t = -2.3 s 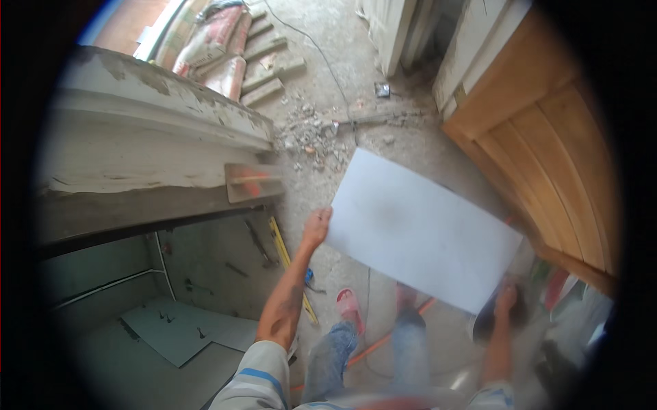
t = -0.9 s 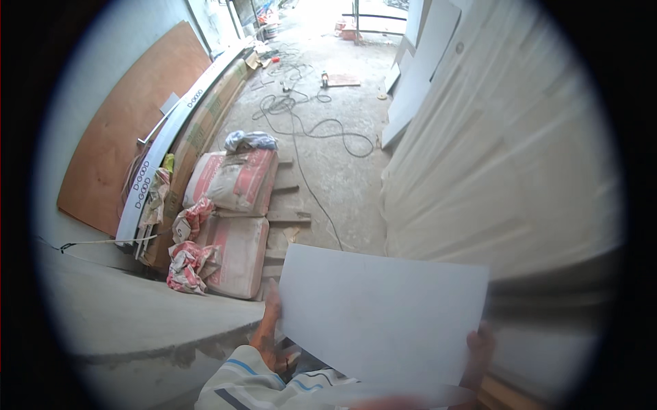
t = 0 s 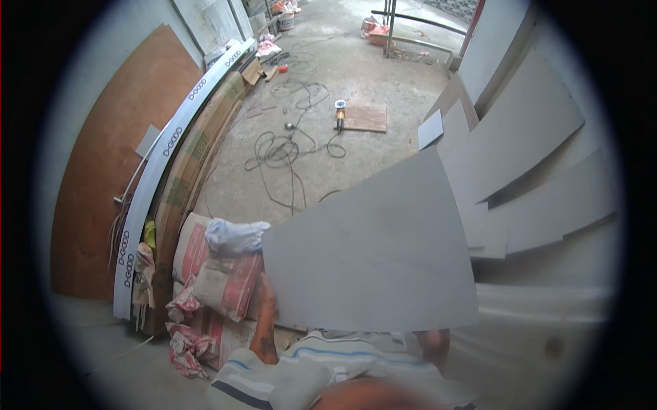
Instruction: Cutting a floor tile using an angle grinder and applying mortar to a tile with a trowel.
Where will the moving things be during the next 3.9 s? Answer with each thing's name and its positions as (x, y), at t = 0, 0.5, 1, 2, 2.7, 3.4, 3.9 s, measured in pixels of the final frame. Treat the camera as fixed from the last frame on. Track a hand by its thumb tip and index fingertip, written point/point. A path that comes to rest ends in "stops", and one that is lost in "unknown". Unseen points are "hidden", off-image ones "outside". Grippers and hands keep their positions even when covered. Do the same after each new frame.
large white glossy floor tile: (378, 256) (378, 146) (389, 101) (361, 111) (362, 124) stops
orange and black angle grinder: (340, 115) (340, 115) (340, 115) (316, 129) (333, 117) (348, 110) (350, 109)
small yellow pencil: hidden hidden (406, 105) (376, 116) (381, 140) (353, 131) hidden
left hand: (268, 281)/(280, 282) (292, 166)/(300, 180) (338, 126)/(336, 135) (316, 140)/(314, 141) (330, 122)/(330, 126) (348, 112)/(349, 115) (351, 113)/(345, 115)
right hand: (425, 301)/(427, 289) (390, 142)/(394, 144) (408, 100)/(407, 100) (376, 109)/(377, 110) (379, 131)/(378, 135) (356, 126)/(350, 125) (346, 124)/(350, 125)

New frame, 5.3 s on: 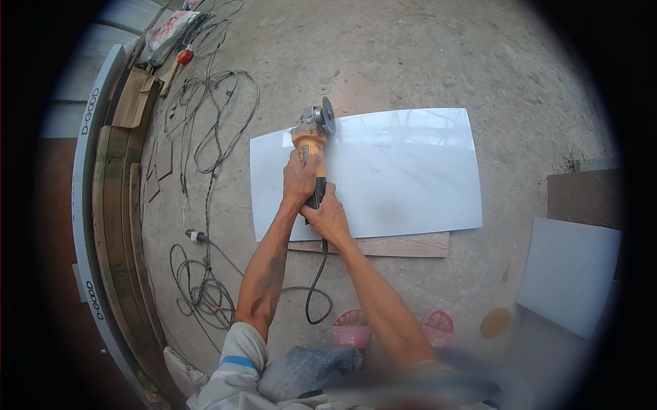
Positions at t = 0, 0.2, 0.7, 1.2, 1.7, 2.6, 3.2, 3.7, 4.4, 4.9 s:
orange and black angle grinder: (311, 154) (311, 155) (311, 152) (311, 150) (311, 152) (312, 163) (312, 173) (311, 183) (311, 193) (312, 202)
right hand: (300, 204)/(325, 194) (300, 204)/(325, 195) (305, 205)/(326, 195) (303, 201)/(326, 195) (304, 202)/(326, 194) (307, 217)/(326, 210) (308, 228)/(328, 219) (308, 238)/(327, 229) (308, 248)/(327, 235) (307, 257)/(326, 243)

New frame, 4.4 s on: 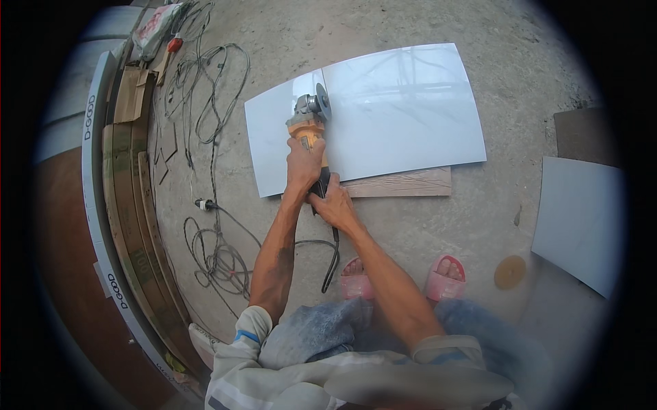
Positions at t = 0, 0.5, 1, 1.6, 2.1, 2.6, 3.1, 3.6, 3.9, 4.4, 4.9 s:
orange and black angle grinder: (308, 140) (310, 149) (311, 158) (313, 170) (316, 177) (317, 187) (320, 196) (323, 207) (324, 214) (325, 218) (326, 213)
left hand: (322, 141)/(298, 146) (323, 150)/(299, 154) (325, 158)/(301, 161) (328, 171)/(304, 174) (330, 181)/(307, 182) (332, 190)/(309, 191) (335, 200)/(311, 199) (335, 211)/(315, 211) (335, 218)/(316, 216) (336, 223)/(318, 222) (337, 217)/(319, 218)
right hand: (309, 195)/(329, 181) (309, 205)/(329, 190) (310, 212)/(330, 197) (313, 225)/(334, 208) (315, 233)/(338, 216) (318, 242)/(340, 224) (320, 252)/(343, 233) (323, 261)/(345, 242) (322, 266)/(345, 247) stops

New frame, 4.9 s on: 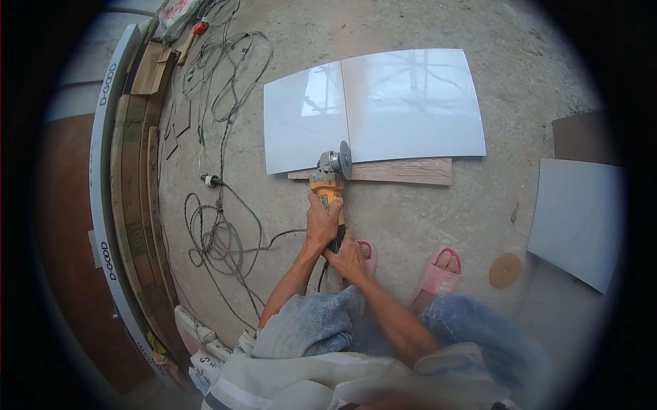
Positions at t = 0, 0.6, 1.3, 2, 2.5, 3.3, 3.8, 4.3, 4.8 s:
orange and black angle grinder: (328, 195) (322, 168) (319, 129) (318, 91) (318, 84) (317, 88) (318, 94) (317, 103) (319, 116)
left hand: (338, 199)/(320, 200) (333, 169)/(315, 172) (330, 128)/(310, 135) (326, 87)/(305, 98) (325, 75)/(303, 89) (324, 80)/(304, 93) (328, 88)/(315, 95) (327, 97)/(308, 107) (328, 110)/(312, 118)
right hand: (321, 249)/(345, 234) (315, 221)/(339, 209) (311, 179)/(334, 173) (310, 136)/(331, 131) (310, 126)/(331, 121) (305, 128)/(329, 126) (304, 133)/(329, 132) (304, 145)/(331, 144) (306, 160)/(332, 157)

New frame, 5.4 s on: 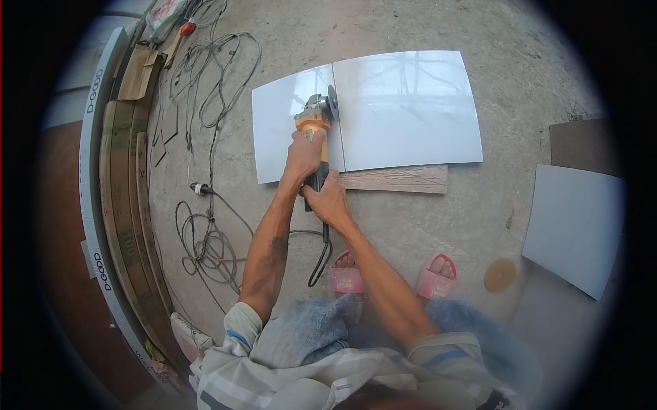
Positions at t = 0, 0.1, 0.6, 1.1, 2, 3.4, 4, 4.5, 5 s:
large white glossy floor tile: (368, 113) (368, 113) (368, 113) (368, 113) (368, 113) (368, 113) (368, 113) (368, 113) (412, 107)
orange and black angle grinder: (314, 134) (314, 137) (315, 146) (317, 156) (319, 171) (323, 190) (298, 195) (270, 207) (272, 205)
small yellow pencil: hidden hidden hidden hidden hidden hidden (342, 272) (421, 216) (479, 170)
left hand: (323, 131)/(299, 141) (323, 133)/(299, 143) (325, 142)/(301, 151) (326, 154)/(303, 162) (329, 168)/(308, 175) (330, 188)/(313, 191) (297, 191)/(296, 195) (272, 205)/(277, 197) (273, 204)/(278, 196)
right hand: (302, 187)/(327, 181) (303, 189)/(328, 181) (306, 200)/(328, 192) (309, 211)/(331, 202) (312, 225)/(334, 216) (317, 244)/(339, 233) (327, 240)/(321, 249) (346, 206)/(353, 215) (490, 145)/(486, 154)

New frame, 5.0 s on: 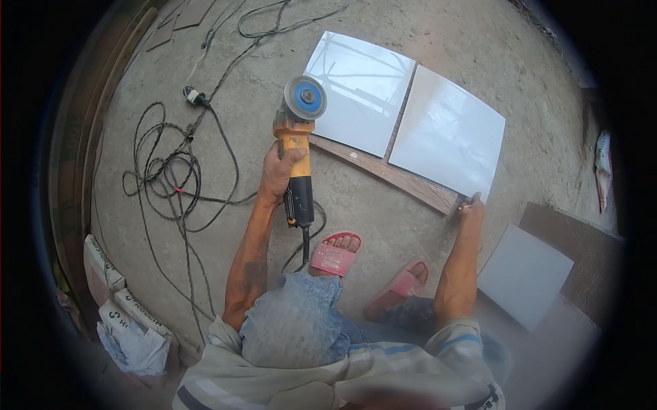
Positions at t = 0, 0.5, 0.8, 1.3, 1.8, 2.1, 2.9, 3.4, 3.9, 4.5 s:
large white glossy floor tile: (449, 132) (458, 146) (457, 148) (455, 147) (454, 147) (456, 148) (461, 149) stops
orange and black angle grinder: (296, 150) (306, 153) (352, 181) (362, 192) (365, 191) (363, 202) (281, 143) (265, 115) (264, 113) (276, 108)
small yellow pencil: (463, 205) (458, 209) (454, 212) (449, 217) (446, 216) (423, 221) (313, 239) hidden hidden hidden
left hand: (305, 150)/(302, 143) (313, 154)/(310, 146) (362, 184)/(346, 176) (375, 195)/(351, 188) (381, 194)/(354, 184) (376, 202)/(349, 192) (279, 143)/(292, 146) (276, 124)/(261, 118) (279, 122)/(260, 116) (287, 117)/(266, 110)
right hand: (481, 191)/(474, 196) (474, 206)/(469, 213) (468, 196)/(459, 201) (466, 196)/(457, 200) (465, 195)/(455, 199) (462, 197)/(454, 204) (292, 196)/(283, 201) (373, 86)/(379, 83) (364, 56)/(375, 40) (403, 65)/(417, 64)

